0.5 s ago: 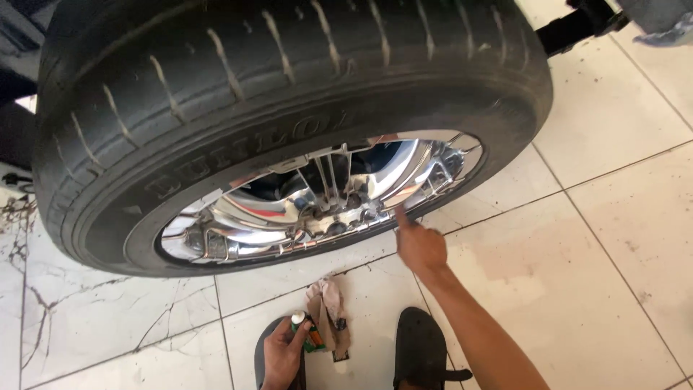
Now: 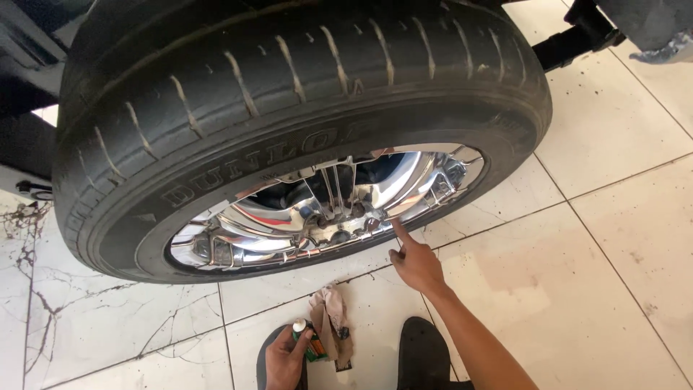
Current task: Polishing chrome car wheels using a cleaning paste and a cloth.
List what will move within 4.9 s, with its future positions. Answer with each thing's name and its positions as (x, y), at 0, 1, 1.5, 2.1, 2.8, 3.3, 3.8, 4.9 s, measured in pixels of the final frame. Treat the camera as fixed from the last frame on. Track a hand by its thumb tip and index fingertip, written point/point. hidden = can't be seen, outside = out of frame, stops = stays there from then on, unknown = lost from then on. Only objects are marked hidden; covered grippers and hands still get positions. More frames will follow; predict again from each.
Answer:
right hand: (390, 253)/(396, 218) (391, 249)/(392, 219) (425, 253)/(412, 209) (437, 246)/(413, 208) (432, 238)/(416, 199) (419, 243)/(407, 208) (401, 262)/(392, 222) (438, 248)/(414, 213)

